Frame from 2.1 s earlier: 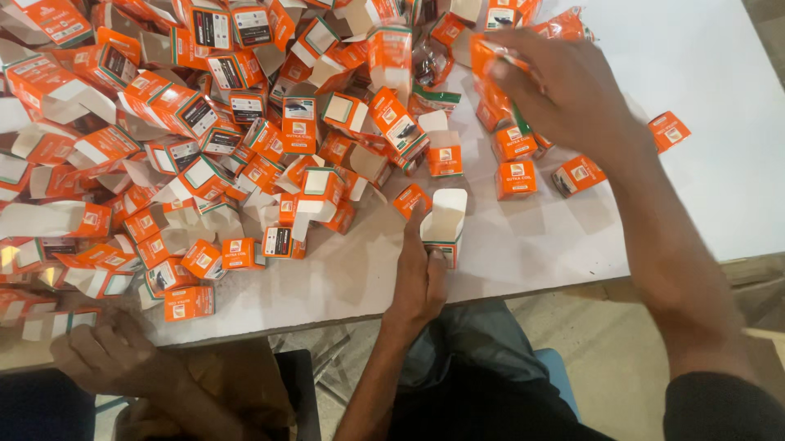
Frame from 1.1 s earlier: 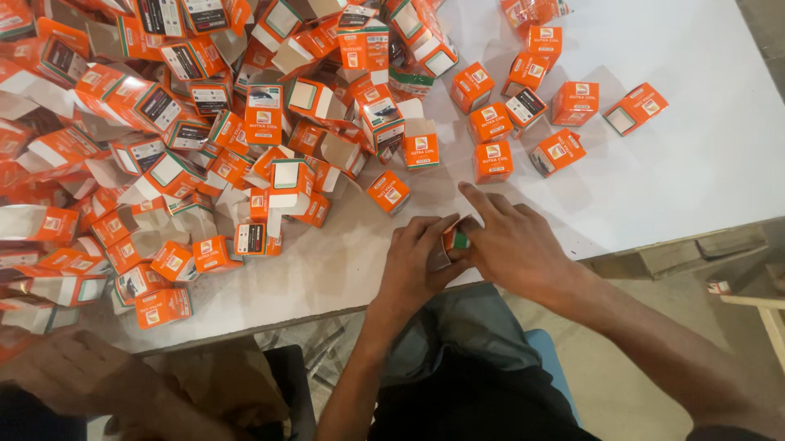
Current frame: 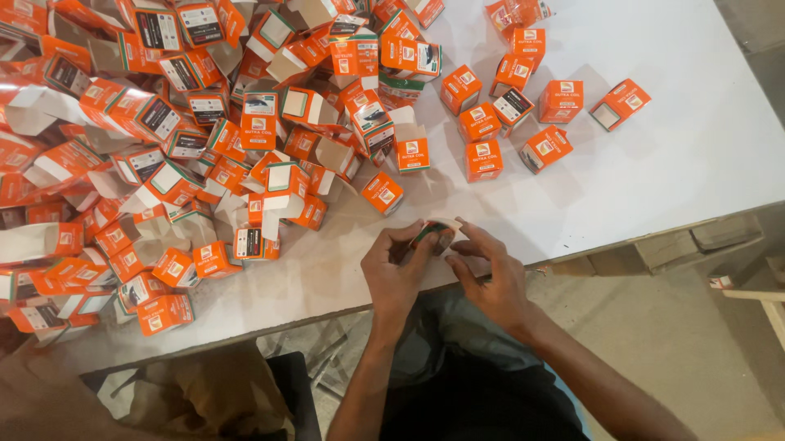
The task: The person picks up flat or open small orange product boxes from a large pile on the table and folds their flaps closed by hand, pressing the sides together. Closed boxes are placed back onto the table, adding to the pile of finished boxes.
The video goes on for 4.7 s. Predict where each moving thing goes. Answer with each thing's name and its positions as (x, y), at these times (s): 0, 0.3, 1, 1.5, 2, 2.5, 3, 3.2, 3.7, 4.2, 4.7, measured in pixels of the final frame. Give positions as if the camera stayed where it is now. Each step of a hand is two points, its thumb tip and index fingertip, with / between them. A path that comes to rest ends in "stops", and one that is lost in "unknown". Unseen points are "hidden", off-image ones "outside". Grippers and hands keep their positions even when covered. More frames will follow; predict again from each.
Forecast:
small orange product box: (433, 238) (435, 230) (437, 236) (435, 232) (436, 231) (479, 200) (497, 197) (505, 196) (526, 192) stops
small orange product box: (411, 151) (411, 151) (411, 151) (411, 151) (411, 151) (419, 150) (424, 225) (424, 241) (447, 225) (458, 238) (455, 240)
orange and green plastic packet: (401, 89) (401, 89) (401, 89) (401, 89) (401, 89) (401, 89) (392, 84) (415, 100) (494, 154) (467, 235) (460, 240)
left hand: (431, 238)/(422, 229) (445, 256)/(430, 230) (427, 253)/(422, 245) (431, 262)/(435, 239) (429, 255)/(427, 244) (439, 174)/(416, 147) (441, 243)/(423, 238) (465, 262)/(439, 236) (470, 246)/(441, 184) (467, 264)/(453, 183) (470, 266)/(450, 186)
right hand: (451, 259)/(472, 227) (443, 268)/(443, 228) (451, 254)/(454, 244) (447, 244)/(444, 233) (446, 255)/(440, 241) (470, 217)/(477, 206) (400, 118)/(391, 93) (404, 112)/(393, 94) (487, 177)/(500, 148) (465, 250)/(470, 210) (471, 252)/(456, 223)

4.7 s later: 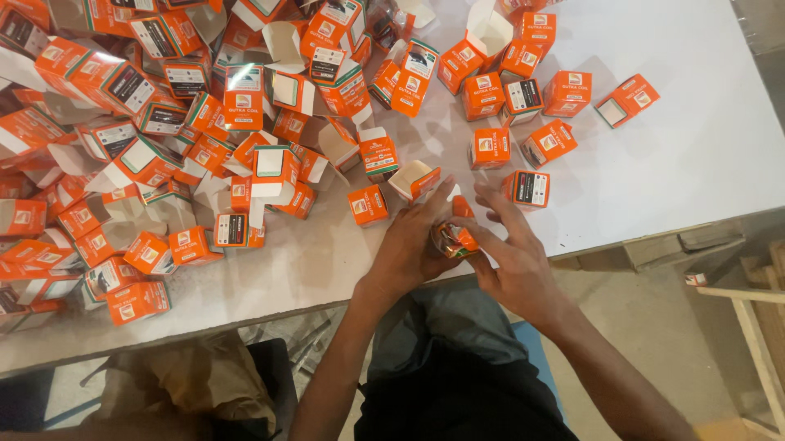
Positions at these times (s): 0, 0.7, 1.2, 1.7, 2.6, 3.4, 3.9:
small orange product box: (451, 235) (451, 231) (449, 233) (445, 225) (440, 222) stops
orange and green plastic packet: (456, 235) (454, 231) (447, 238) (443, 225) hidden hidden hidden
left hand: (464, 261)/(448, 178) (456, 256)/(448, 180) (462, 256)/(453, 191) (458, 250)/(414, 185) (435, 247)/(435, 208) (439, 261)/(441, 237) (434, 253)/(434, 235)
right hand: (466, 248)/(453, 217) (457, 258)/(464, 226) (459, 245)/(461, 222) (446, 254)/(449, 215) (450, 252)/(458, 215) (454, 251)/(450, 224) (450, 241)/(447, 227)

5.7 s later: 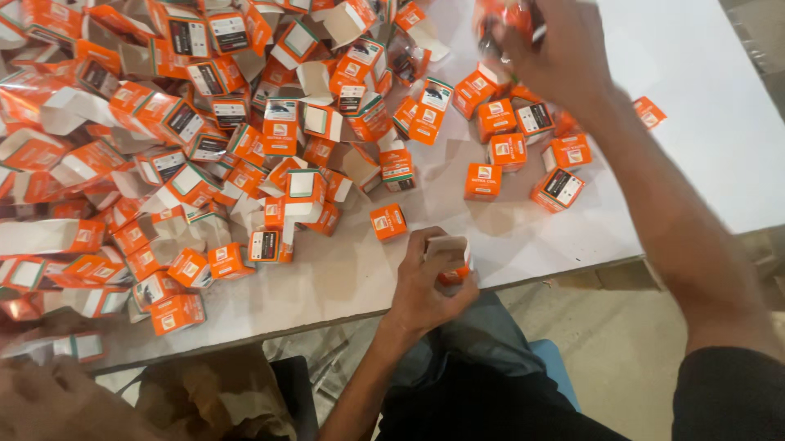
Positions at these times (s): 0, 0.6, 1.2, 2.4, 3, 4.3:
small orange product box: (450, 261) (468, 262) (473, 271) (469, 273) (464, 272) (507, 164)
orange and green plastic packet: (503, 25) (474, 266) (470, 275) (465, 275) hidden hidden
left hand: (472, 271)/(461, 253) (486, 294)/(462, 212) (471, 293)/(470, 226) (468, 290)/(445, 256) (454, 286)/(456, 277) (505, 240)/(479, 158)
right hand: (513, 61)/(528, 40) (482, 311)/(471, 259) (484, 283)/(468, 257) (463, 306)/(468, 261) (478, 287)/(472, 280) (525, 222)/(588, 157)

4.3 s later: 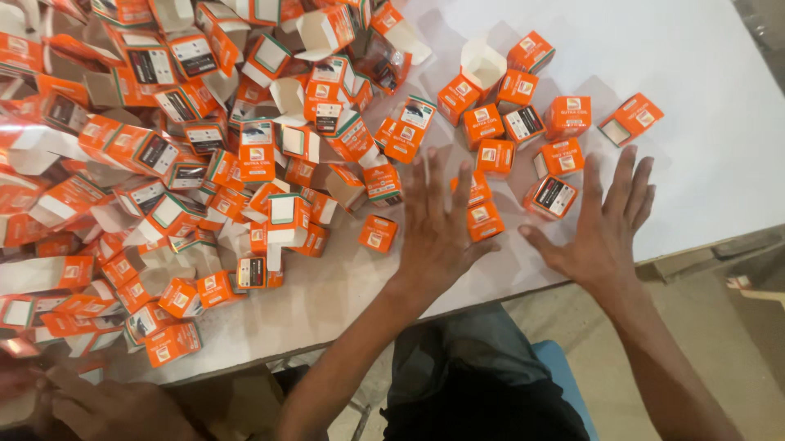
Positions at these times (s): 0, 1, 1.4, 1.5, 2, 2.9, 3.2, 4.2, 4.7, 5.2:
small orange product box: (482, 64) (401, 245) (448, 266) (442, 259) (442, 255) (452, 257) (448, 257) (442, 241) (440, 251) (438, 246)
orange and green plastic packet: (385, 66) (373, 56) (386, 22) (422, 35) (445, 243) (455, 266) (447, 263) hidden hidden hidden
left hand: (500, 247)/(467, 167) (447, 262)/(387, 204) (469, 284)/(433, 235) (465, 282)/(427, 230) (469, 282)/(447, 236) (471, 284)/(447, 243) (467, 281)/(444, 230) (447, 269)/(434, 231) (434, 266)/(438, 249) (445, 265)/(427, 223)
right hand: (520, 228)/(583, 158) (393, 102)/(379, 84) (408, 47)/(403, 28) (449, 62)/(453, 43) (465, 295)/(462, 250) (474, 286)/(457, 253) (462, 268)/(449, 253) (456, 274)/(444, 240) (459, 266)/(451, 234) (454, 266)/(444, 230)

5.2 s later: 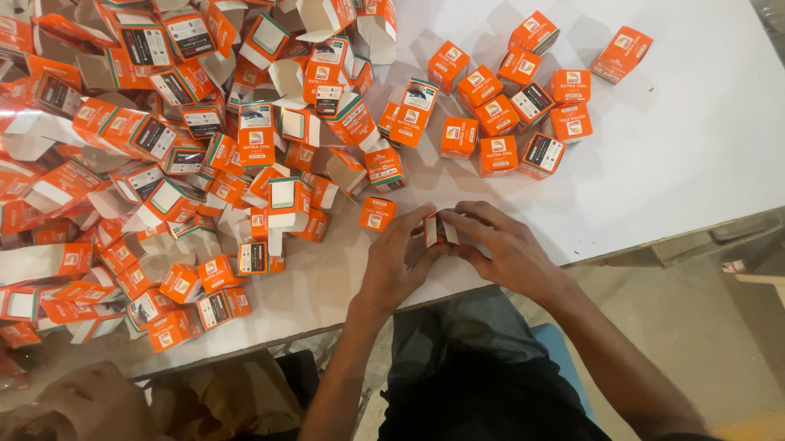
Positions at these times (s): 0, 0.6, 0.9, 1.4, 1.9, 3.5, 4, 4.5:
small orange product box: (439, 230) (436, 228) (441, 231) (438, 228) (435, 235) (524, 105) stops
small orange product box: hidden hidden (577, 44) (577, 44) (577, 44) outside (423, 236) (413, 241)
left hand: (446, 250)/(428, 207) (437, 249)/(431, 233) (434, 248)/(431, 241) (437, 249)/(431, 237) (435, 260)/(428, 259) (484, 205)/(421, 131) (459, 248)/(412, 209) (434, 255)/(402, 214)
right hand: (455, 251)/(445, 214) (454, 247)/(449, 235) (457, 251)/(454, 227) (447, 243)/(442, 229) (451, 259)/(444, 248) (508, 20)/outside unknown

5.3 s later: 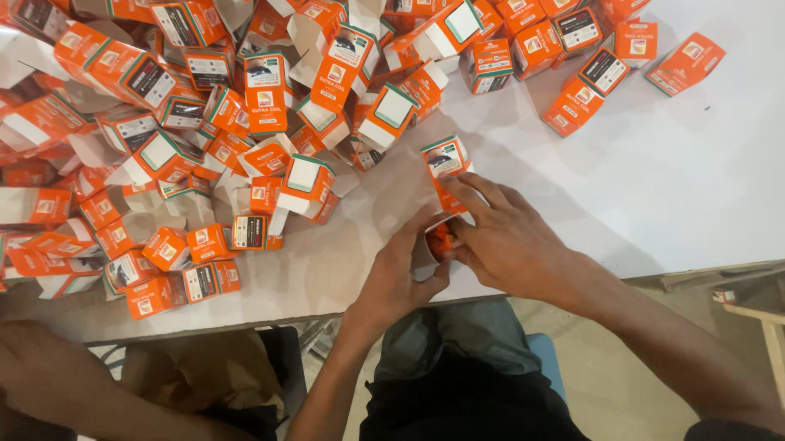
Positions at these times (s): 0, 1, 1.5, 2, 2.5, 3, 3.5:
small orange product box: (438, 241) (430, 224) (433, 234) (432, 232) (471, 172) (502, 118) (502, 118)
orange box with product picture: (448, 169) (448, 169) (448, 169) (448, 169) (448, 169) (400, 146) (381, 133)
left hand: (448, 266)/(432, 203) (430, 257)/(427, 221) (428, 255)/(428, 239) (434, 261)/(428, 247) (385, 250)/(356, 228) (400, 179)/(346, 114) (242, 193)/(174, 168)
right hand: (461, 254)/(462, 238) (446, 259)/(437, 229) (446, 257)/(440, 229) (448, 252)/(433, 237) (460, 212)/(462, 178) (371, 163)/(383, 79) (402, 116)/(410, 50)

